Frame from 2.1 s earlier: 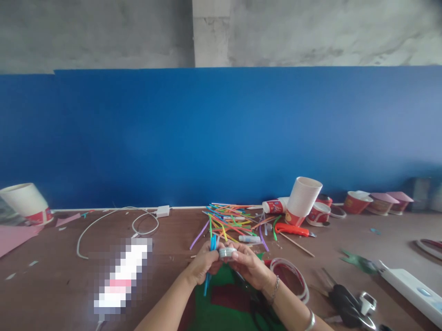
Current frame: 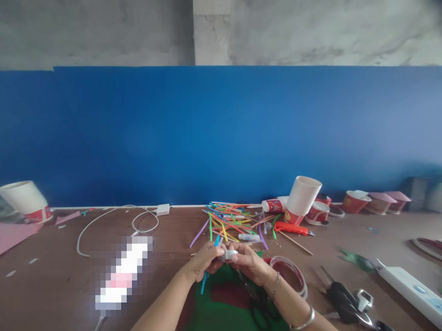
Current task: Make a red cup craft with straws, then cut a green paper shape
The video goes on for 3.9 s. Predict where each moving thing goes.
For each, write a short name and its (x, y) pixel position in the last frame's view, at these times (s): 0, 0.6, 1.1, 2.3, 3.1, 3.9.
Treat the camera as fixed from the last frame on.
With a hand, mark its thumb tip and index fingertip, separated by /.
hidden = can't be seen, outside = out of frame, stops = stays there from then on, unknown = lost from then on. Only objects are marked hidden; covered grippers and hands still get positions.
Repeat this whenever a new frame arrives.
small roll of clear tape: (231, 255) (230, 250) (230, 250) (232, 239) stops
left hand: (225, 251)/(225, 259) (225, 251)/(223, 252) (226, 250)/(222, 254) (230, 246)/(231, 249) (236, 242)/(236, 251) (231, 244)/(231, 250)
right hand: (233, 258)/(233, 258) (237, 251)/(233, 249) (237, 253)/(233, 251) (239, 239)/(233, 238) (238, 237)/(226, 232) (234, 241)/(227, 233)

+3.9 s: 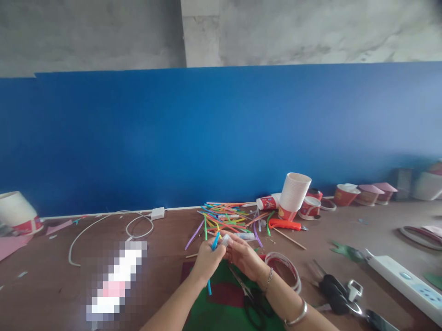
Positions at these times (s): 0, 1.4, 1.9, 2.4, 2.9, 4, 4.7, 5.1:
right hand: (228, 240)/(221, 233) (232, 237)/(223, 235) (233, 237)/(225, 235) (232, 236)/(224, 237) (231, 234)/(223, 237) (229, 234)/(227, 243) (231, 233)/(227, 245) (230, 236)/(227, 240)

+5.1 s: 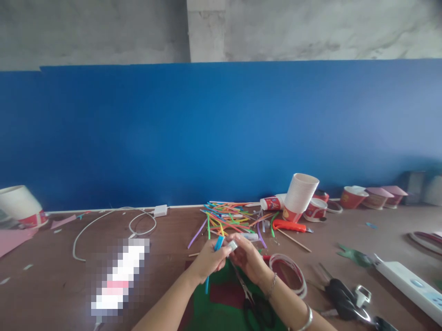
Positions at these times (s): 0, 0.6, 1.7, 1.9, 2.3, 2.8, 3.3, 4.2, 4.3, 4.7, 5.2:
bundle of blue straws: (212, 263) (211, 262) (208, 256) (209, 256) (208, 253) (209, 257) (219, 265) (226, 269) (225, 268) (226, 266) (229, 282)
small roll of clear tape: (232, 246) (231, 246) (236, 247) (237, 247) (228, 238) (233, 241) (237, 231) (237, 230) (237, 229) (238, 230) (234, 232)
left hand: (233, 247)/(229, 255) (228, 248)/(228, 255) (231, 246)/(230, 241) (231, 245)/(229, 249) (223, 233)/(221, 241) (227, 236)/(223, 241) (231, 243)/(233, 250) (233, 242)/(235, 251) (232, 242)/(235, 250) (233, 243)/(238, 249) (235, 253)/(241, 263)
right hand: (234, 236)/(230, 240) (233, 241)/(231, 244) (235, 231)/(238, 245) (234, 232)/(238, 247) (235, 232)/(233, 233) (232, 241)/(227, 244) (230, 235)/(229, 226) (232, 235)/(231, 223) (232, 236)/(230, 223) (231, 236)/(230, 222) (229, 240)/(225, 226)

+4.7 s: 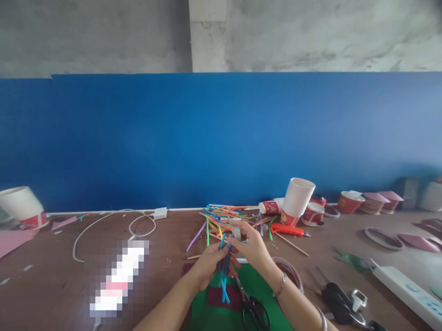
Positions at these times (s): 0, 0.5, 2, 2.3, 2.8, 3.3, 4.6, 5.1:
bundle of blue straws: (224, 268) (227, 284) (219, 276) (218, 277) (217, 279) (219, 275) (214, 271) (215, 256)
small roll of clear tape: (236, 233) (232, 235) (233, 234) (232, 235) (233, 236) (235, 234) (236, 235) (236, 255)
left hand: (231, 245)/(236, 251) (233, 255)/(238, 265) (228, 245)/(230, 253) (230, 248)/(232, 257) (229, 246)/(233, 261) (227, 243)/(233, 255) (225, 238)/(226, 250) (223, 242)/(227, 251)
right hand: (230, 239)/(229, 225) (227, 243)/(224, 228) (228, 239)/(227, 227) (227, 241)/(225, 228) (230, 243)/(226, 229) (229, 239)/(228, 227) (234, 232)/(228, 227) (233, 244)/(227, 252)

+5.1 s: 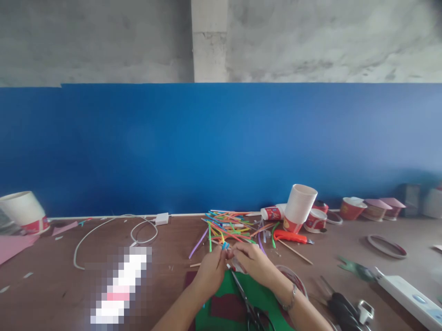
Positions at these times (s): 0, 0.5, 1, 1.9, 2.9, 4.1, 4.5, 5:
bundle of blue straws: (218, 264) (221, 263) (222, 262) (216, 275) (215, 275) (214, 273) (212, 282) (211, 286)
small roll of clear tape: (239, 263) hidden hidden (238, 257) (236, 252) (236, 253) (230, 257) (231, 258)
left hand: (226, 249)/(230, 259) (228, 255)/(231, 261) (227, 260)/(231, 265) (230, 251)/(236, 254) (230, 246)/(228, 259) (230, 248)/(228, 265) (237, 266)/(233, 290) (240, 272)/(234, 291)
right hand: (236, 251)/(231, 260) (233, 252)/(238, 269) (231, 252)/(237, 269) (231, 252)/(225, 242) (234, 253)/(227, 239) (238, 258)/(228, 248) (240, 266)/(224, 249) (231, 253)/(225, 242)

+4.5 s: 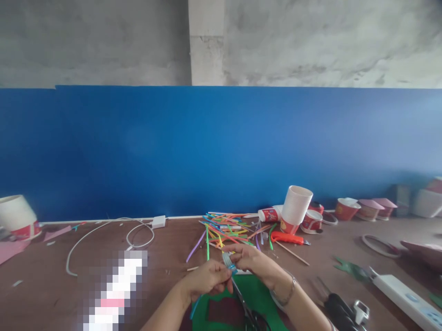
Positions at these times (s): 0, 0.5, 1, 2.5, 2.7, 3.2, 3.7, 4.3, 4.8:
bundle of blue straws: (209, 286) (208, 290) (203, 271) (212, 292) (212, 293) (212, 283) (209, 286) (204, 271) (203, 273)
small roll of clear tape: (227, 259) (228, 261) (224, 254) (228, 261) (228, 258) (235, 242) (231, 247) (232, 263) (231, 264)
left hand: (234, 269)/(230, 294) (237, 275)/(232, 295) (220, 245)/(220, 258) (230, 288)/(231, 300) (228, 293)/(230, 302) (237, 277)/(236, 278) (230, 267)/(229, 281) (215, 251)/(220, 249) (221, 255)/(223, 247)
right hand: (237, 269)/(221, 251) (228, 256)/(223, 245) (225, 254)/(221, 243) (233, 258)/(222, 245) (231, 256)/(224, 239) (237, 243)/(233, 230) (234, 248)/(228, 231) (231, 264)/(226, 248) (232, 280)/(224, 254)

